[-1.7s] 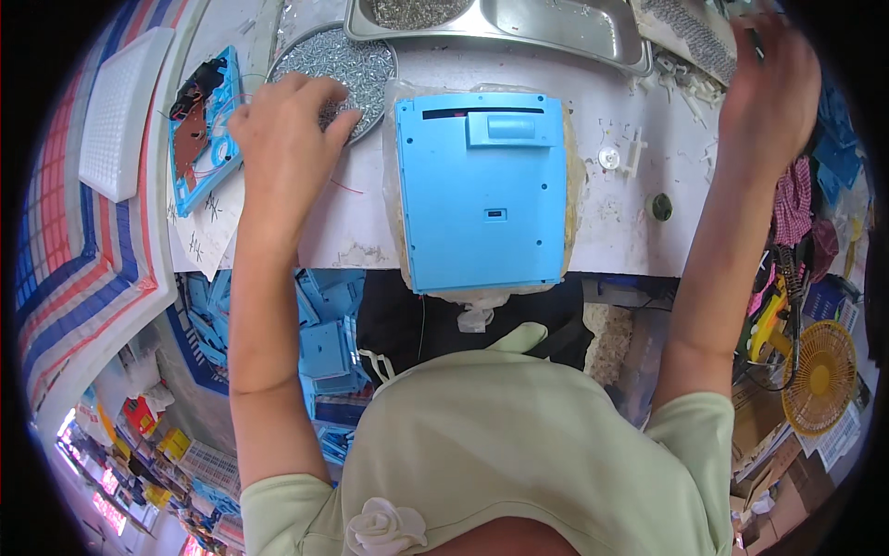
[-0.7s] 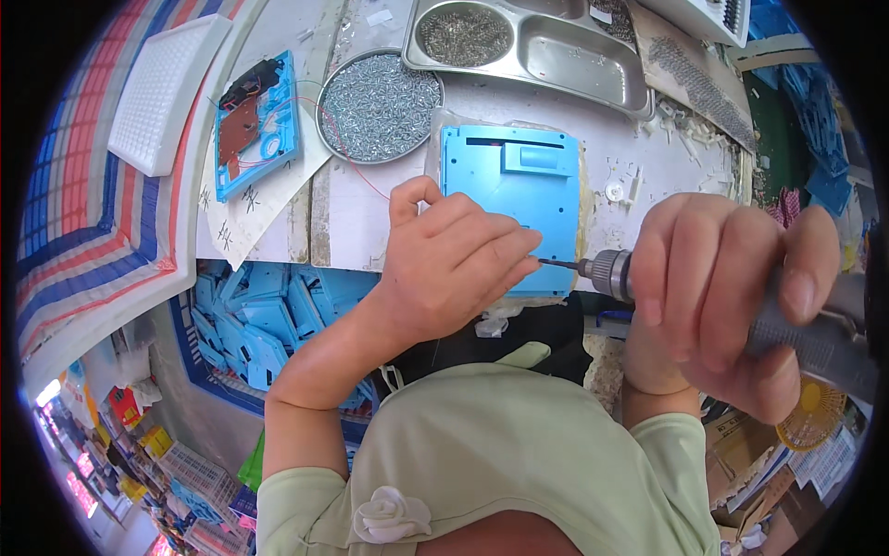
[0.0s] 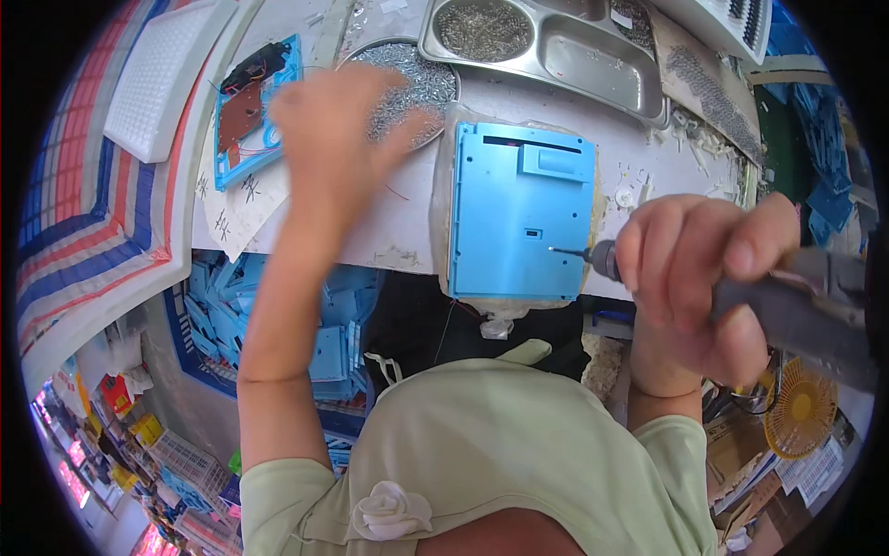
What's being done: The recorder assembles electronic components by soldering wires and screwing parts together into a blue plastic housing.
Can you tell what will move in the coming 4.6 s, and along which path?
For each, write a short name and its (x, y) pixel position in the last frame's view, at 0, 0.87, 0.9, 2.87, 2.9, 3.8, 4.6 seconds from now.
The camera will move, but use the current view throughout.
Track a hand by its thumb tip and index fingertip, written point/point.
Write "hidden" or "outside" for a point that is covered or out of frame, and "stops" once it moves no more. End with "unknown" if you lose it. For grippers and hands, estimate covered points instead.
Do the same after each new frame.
grey electric screwdriver: (764, 299) (686, 402) (684, 403) (721, 215) (717, 214) (595, 50) (568, 124)
left hand: (427, 118)/(402, 86) (520, 255)/(520, 244) (520, 255)/(520, 244) (511, 233)/(514, 220) (509, 233)/(511, 219) (429, 135)/(412, 132) (460, 188)/(453, 174)
right hand: (735, 349)/(748, 243) (595, 392)/(627, 360) (594, 401)/(626, 362) (719, 325)/(693, 216) (709, 315)/(681, 208) (452, 83)/(476, 65) (592, 154)/(502, 92)

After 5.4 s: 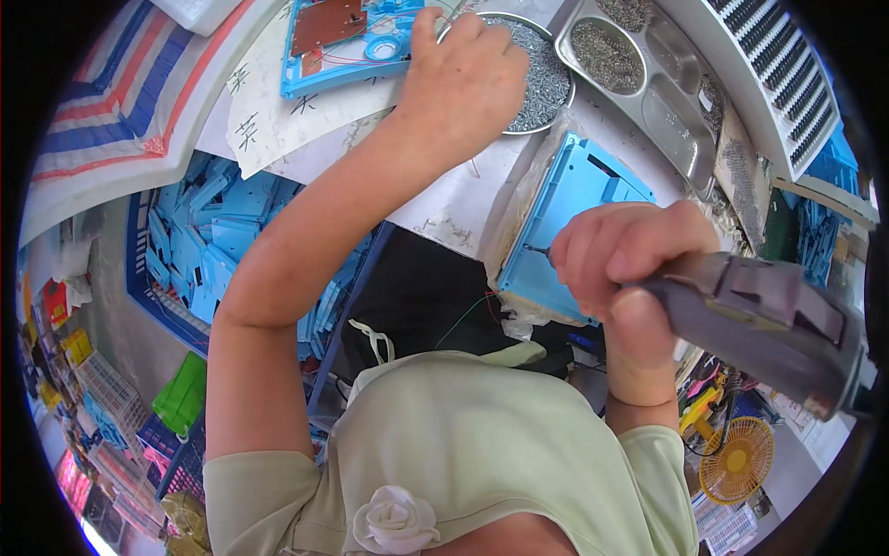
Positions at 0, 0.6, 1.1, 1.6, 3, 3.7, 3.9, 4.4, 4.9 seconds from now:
grey electric screwdriver: (722, 309) (744, 355) (690, 383) (758, 387) (760, 279) (785, 229) (791, 214) (802, 177) hidden
closed blue plastic housing: (576, 229) (576, 229) (576, 229) (596, 236) outside outside outside hidden hidden
open blue housing with circuit board and wires: (354, 28) (354, 28) (354, 28) (354, 28) (354, 28) (584, 212) (603, 247) (571, 231) (577, 234)
left hand: (510, 86)/(506, 76) (512, 259)/(521, 250) (457, 226)/(507, 178) (580, 253)/(613, 240) (223, 229)/(199, 211) (495, 293)/(509, 289) (505, 301)/(524, 296) (504, 299)/(515, 286) (583, 233)/(592, 226)
right hand: (610, 305)/(627, 258) (711, 409)/(714, 335) (567, 400)/(598, 354) (753, 413)/(766, 372) (813, 324)/(817, 277) (685, 235)/(645, 178) (677, 251)/(690, 208) (624, 244)/(639, 221) (632, 285)/(631, 278)

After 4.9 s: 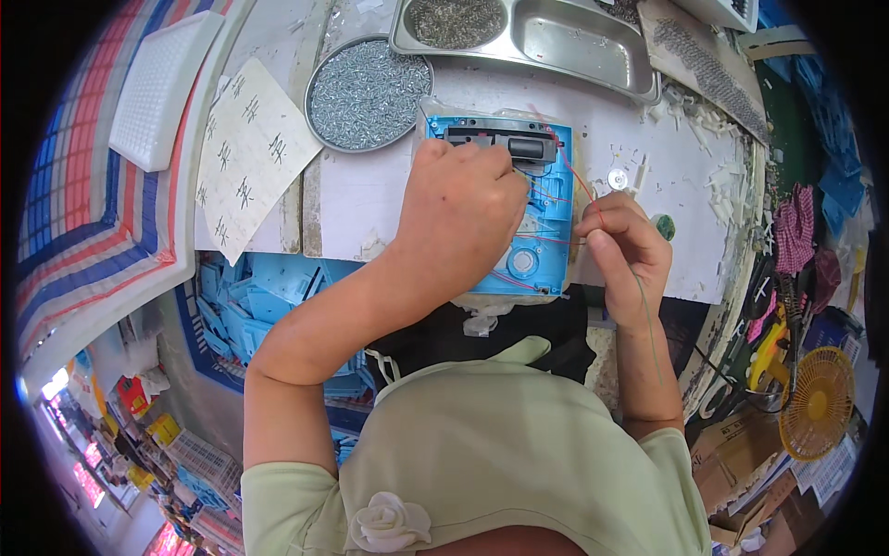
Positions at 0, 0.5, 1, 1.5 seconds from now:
left hand: (513, 201)/(517, 190) (508, 193)/(509, 186) (497, 191)/(501, 189) (488, 221)/(509, 190)
right hand: (585, 236)/(580, 228) (586, 232)/(581, 224) (582, 245)/(580, 234) (610, 244)/(605, 234)

